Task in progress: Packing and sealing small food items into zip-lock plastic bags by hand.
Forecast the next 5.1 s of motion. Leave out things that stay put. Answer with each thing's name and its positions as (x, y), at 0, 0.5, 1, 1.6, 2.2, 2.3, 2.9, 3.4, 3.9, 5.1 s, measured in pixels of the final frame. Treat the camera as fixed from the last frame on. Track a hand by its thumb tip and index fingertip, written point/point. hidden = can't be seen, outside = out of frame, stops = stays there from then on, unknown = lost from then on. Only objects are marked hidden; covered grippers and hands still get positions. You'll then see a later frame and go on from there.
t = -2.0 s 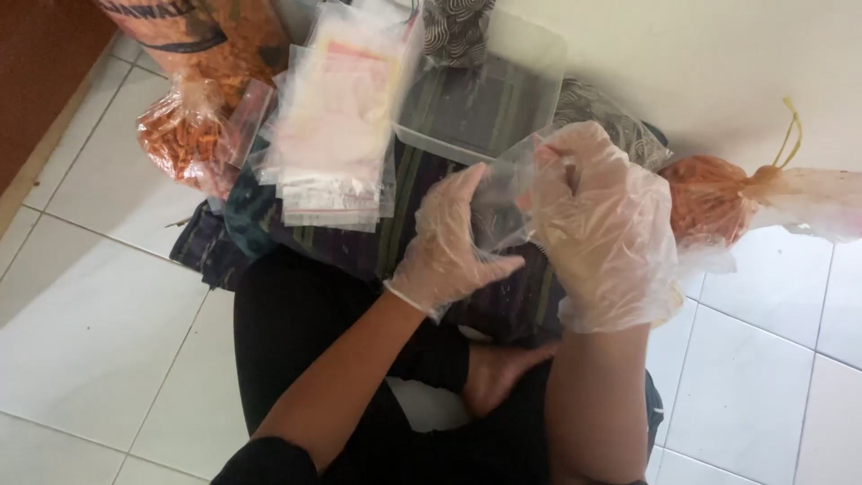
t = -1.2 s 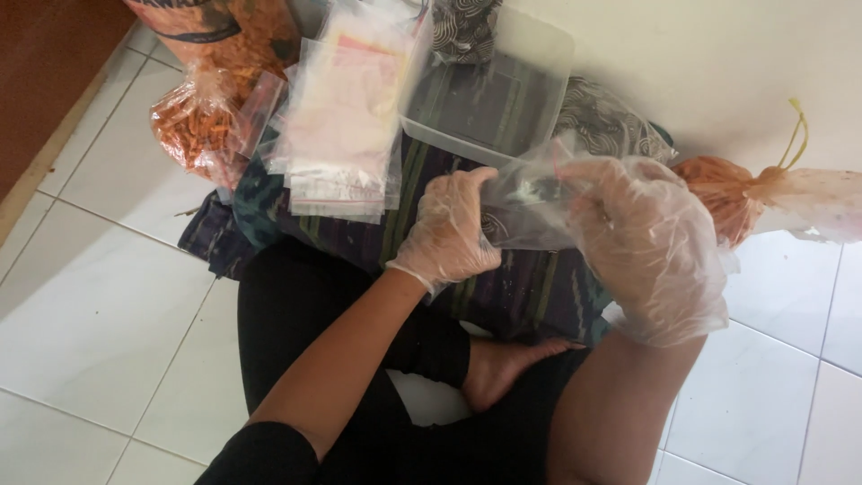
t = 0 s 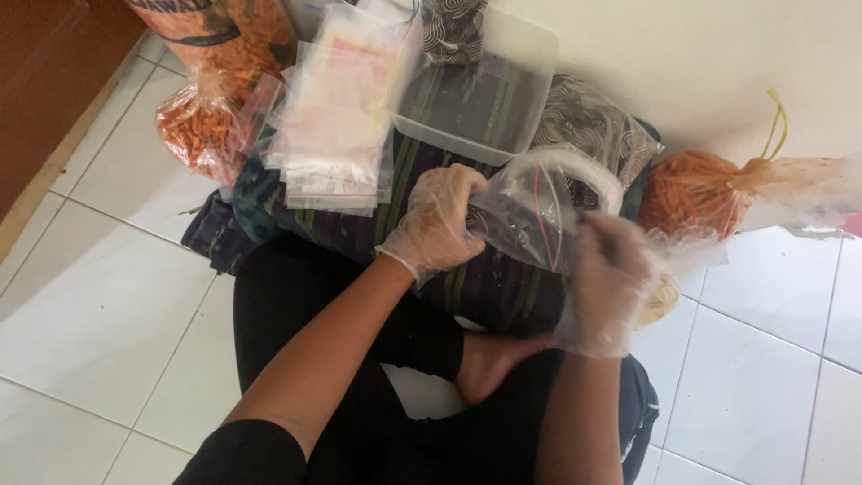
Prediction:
small clear zip-lock bag with spiral snacks: (519, 218) (514, 216) (513, 219) (512, 210) (510, 215) (508, 211) (511, 218) (511, 219) (513, 207) (479, 174)
left hand: (470, 233)/(483, 188) (479, 231)/(483, 190) (473, 231)/(482, 193) (470, 233)/(480, 195) (475, 233)/(482, 194) (474, 236)/(483, 193) (494, 250)/(507, 184) (493, 240)/(500, 196) (477, 238)/(499, 169) (499, 197)/(491, 212)
right hand: (579, 227)/(583, 215) (594, 204)/(600, 212) (612, 198)/(602, 214) (567, 207)/(572, 194) (525, 233)/(542, 225) (532, 223)/(543, 229) (541, 217)/(530, 203) (554, 210)/(545, 206) (549, 208)/(542, 193) (489, 236)/(482, 201)

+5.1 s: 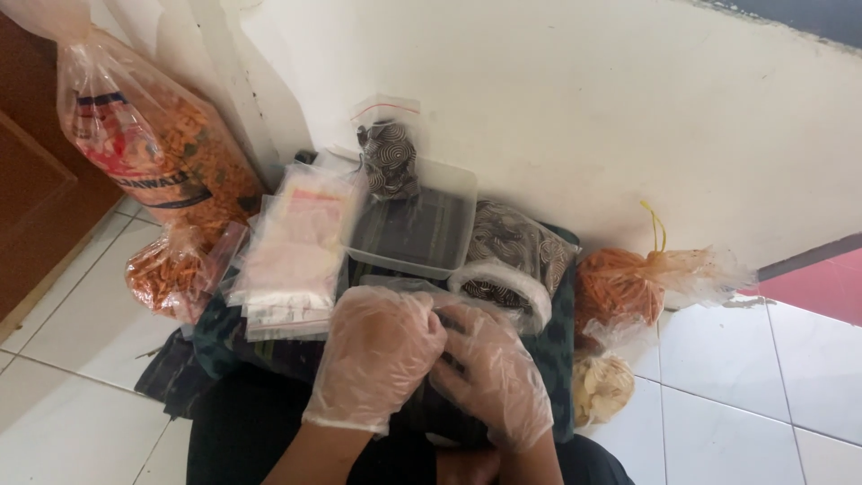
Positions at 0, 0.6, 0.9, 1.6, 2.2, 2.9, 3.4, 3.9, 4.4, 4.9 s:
small clear zip-lock bag with spiral snacks: (411, 299) (403, 307) (404, 309) (400, 306) (397, 306) (394, 306) stops
left hand: (431, 316)/(426, 330) (448, 325)/(437, 348) (447, 329)/(434, 354) (440, 329)/(427, 352) (440, 322)/(429, 350) stops
right hand: (422, 354)/(416, 322) (482, 330)/(477, 324) (489, 333)/(487, 310) (484, 316)/(466, 287) (476, 315)/(466, 290) (474, 314)/(466, 293) (480, 309)/(484, 281) (478, 308)/(480, 280) (481, 312)/(475, 303) (478, 316)/(465, 300)

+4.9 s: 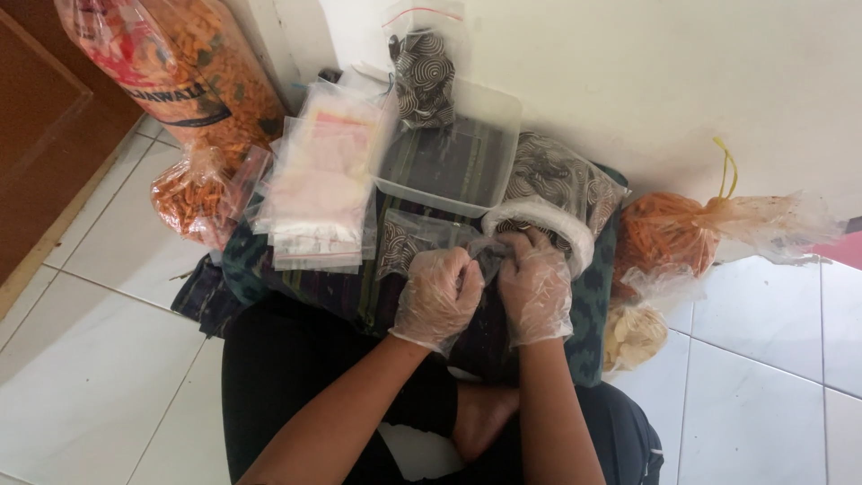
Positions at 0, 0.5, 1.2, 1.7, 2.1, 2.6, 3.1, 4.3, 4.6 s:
right hand: (513, 257)/(500, 240) (507, 251)/(500, 231) (508, 253)/(495, 235) (500, 260)/(497, 249) (521, 249)/(517, 237) (517, 250)/(521, 224) (504, 253)/(509, 217) (498, 251)/(500, 228) (503, 248)/(501, 230)

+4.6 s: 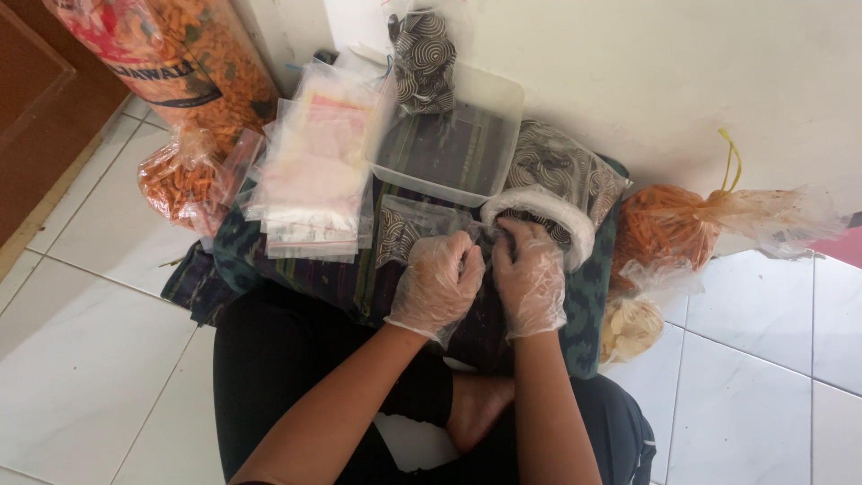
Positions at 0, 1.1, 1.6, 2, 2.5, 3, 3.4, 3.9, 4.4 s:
right hand: (500, 238)/(499, 220) (510, 248)/(494, 235) (512, 244)/(499, 228) (516, 240)/(510, 230) (523, 239)/(525, 232) (518, 247)/(508, 237) (522, 245)/(511, 224) (508, 244)/(514, 205) (516, 243)/(504, 234)

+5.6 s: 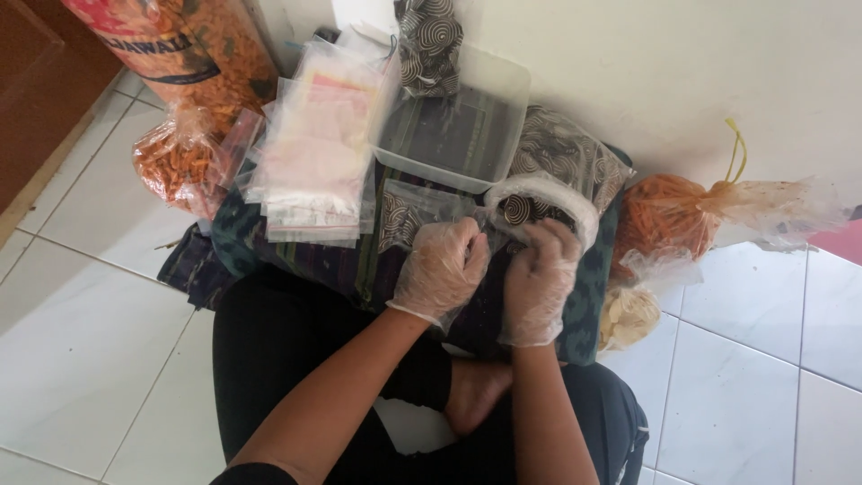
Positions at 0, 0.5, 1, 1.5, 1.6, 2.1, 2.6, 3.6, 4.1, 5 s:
left hand: (482, 231)/(467, 253) (482, 233)/(467, 255) (487, 237)/(471, 262) (484, 232)/(469, 257) (483, 231)/(469, 256) (490, 234)/(471, 255) (486, 233)/(471, 253) (502, 270)/(488, 281) (501, 270)/(492, 278) (505, 270)/(497, 275)
right hand: (536, 247)/(526, 231) (519, 248)/(520, 243) (498, 237)/(501, 227) (518, 232)/(512, 213) (514, 234)/(511, 212) (535, 237)/(538, 212) (503, 236)/(503, 207) (482, 253)/(472, 217) (488, 250)/(482, 210) (492, 258)/(478, 215)

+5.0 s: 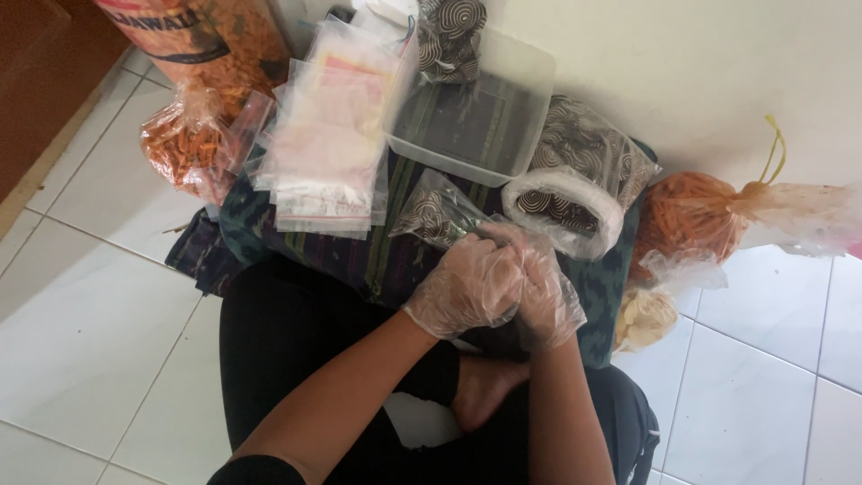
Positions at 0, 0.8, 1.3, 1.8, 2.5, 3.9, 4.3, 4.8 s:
left hand: (520, 270)/(511, 275) (520, 263)/(512, 272) (496, 237)/(479, 265) (499, 239)/(482, 265) (510, 235)/(493, 257) (499, 232)/(487, 248) stops
right hand: (506, 256)/(493, 210) (484, 249)/(480, 210) (566, 237)/(558, 231) (542, 229)/(538, 207) (547, 236)/(549, 209) (544, 229)/(538, 209) (542, 230)/(548, 194) (529, 229)/(543, 185)

